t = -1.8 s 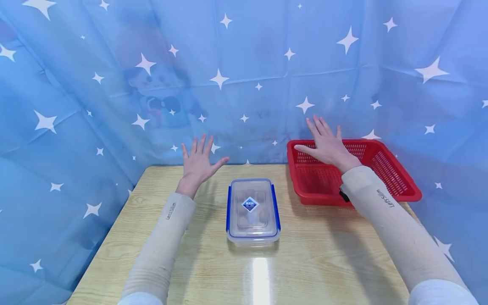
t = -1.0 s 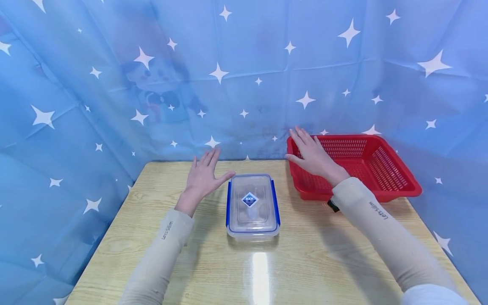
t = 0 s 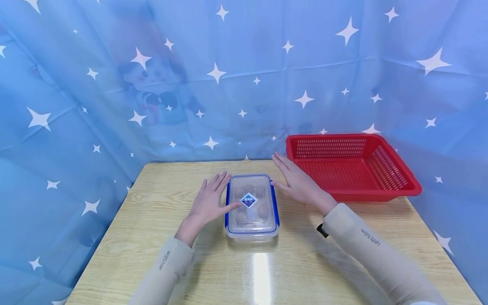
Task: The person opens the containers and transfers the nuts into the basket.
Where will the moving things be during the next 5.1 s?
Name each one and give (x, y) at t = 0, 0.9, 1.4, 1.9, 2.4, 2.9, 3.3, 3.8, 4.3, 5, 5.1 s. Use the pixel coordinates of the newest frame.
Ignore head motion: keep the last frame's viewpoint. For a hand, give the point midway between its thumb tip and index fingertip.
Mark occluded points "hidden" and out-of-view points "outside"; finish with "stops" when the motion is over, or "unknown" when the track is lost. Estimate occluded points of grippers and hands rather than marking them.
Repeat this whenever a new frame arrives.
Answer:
left hand: (241, 189) (242, 210) stops
right hand: (278, 170) (273, 189) (276, 192) (277, 192) stops

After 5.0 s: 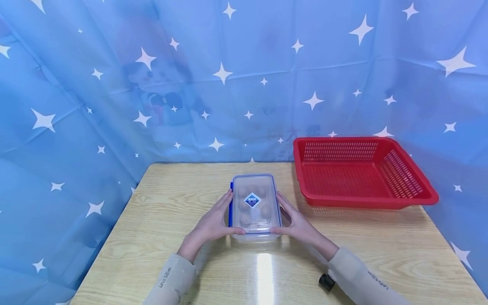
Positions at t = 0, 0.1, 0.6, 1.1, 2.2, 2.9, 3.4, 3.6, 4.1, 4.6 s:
left hand: (245, 212) (245, 212) (244, 207) (240, 203) (236, 202) (236, 202) (236, 201) (233, 205) (235, 202) (241, 204)

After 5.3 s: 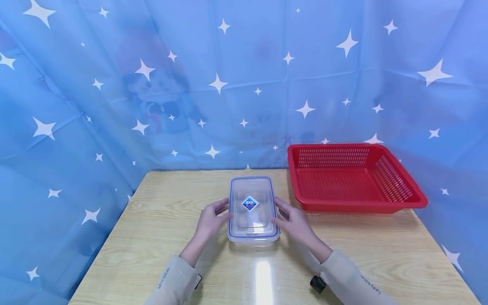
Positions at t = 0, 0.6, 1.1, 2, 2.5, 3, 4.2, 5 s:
clear plastic lid with blue trim: (252, 206) (251, 206) (249, 201) (245, 177) (244, 178) (234, 181) (192, 194) (179, 204)
left hand: (236, 207) (234, 206) (228, 198) (220, 187) (220, 184) (211, 187) (169, 201) (159, 210)
right hand: (279, 207) (279, 208) (279, 200) (277, 180) (279, 178) (266, 191) (220, 210) (200, 216)

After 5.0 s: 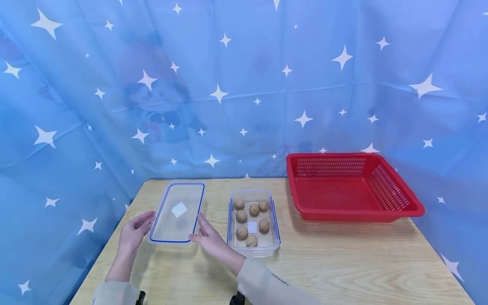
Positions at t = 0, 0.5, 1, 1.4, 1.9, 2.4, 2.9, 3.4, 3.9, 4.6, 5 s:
clear plastic lid with blue trim: (178, 212) (176, 219) (177, 223) stops
left hand: (157, 218) (155, 224) (157, 227) (156, 229) (156, 226) (160, 218) (176, 209) (196, 205) (222, 212) (239, 227) (240, 228)
right hand: (200, 224) (196, 230) (196, 234) unknown

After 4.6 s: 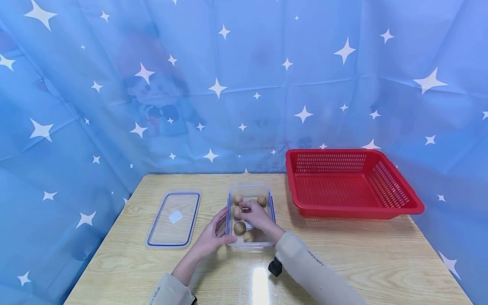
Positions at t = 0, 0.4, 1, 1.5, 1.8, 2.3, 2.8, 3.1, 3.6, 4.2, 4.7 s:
brown walnut: (238, 213) (237, 214) (236, 217) (235, 211) (235, 205) (239, 191) (248, 175) (254, 168) (271, 161) (289, 155) (298, 153)
right hand: (244, 209) (242, 213) (240, 218) (240, 213) (241, 206) (245, 192) (255, 175) (260, 168) (278, 161) (296, 155) (305, 153)

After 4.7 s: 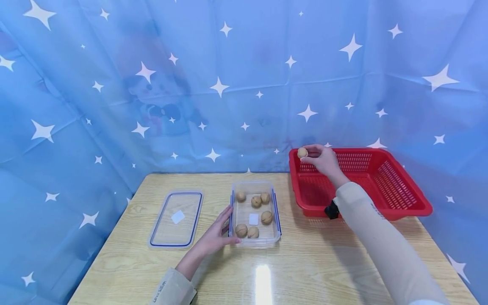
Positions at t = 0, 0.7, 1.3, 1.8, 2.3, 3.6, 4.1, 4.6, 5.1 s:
brown walnut: (302, 152) (308, 147) (310, 151) (306, 167) (303, 181) (303, 190) stops
right hand: (309, 152) (315, 146) (316, 150) (312, 168) (310, 183) (313, 174) (311, 167) (299, 163) (275, 176)

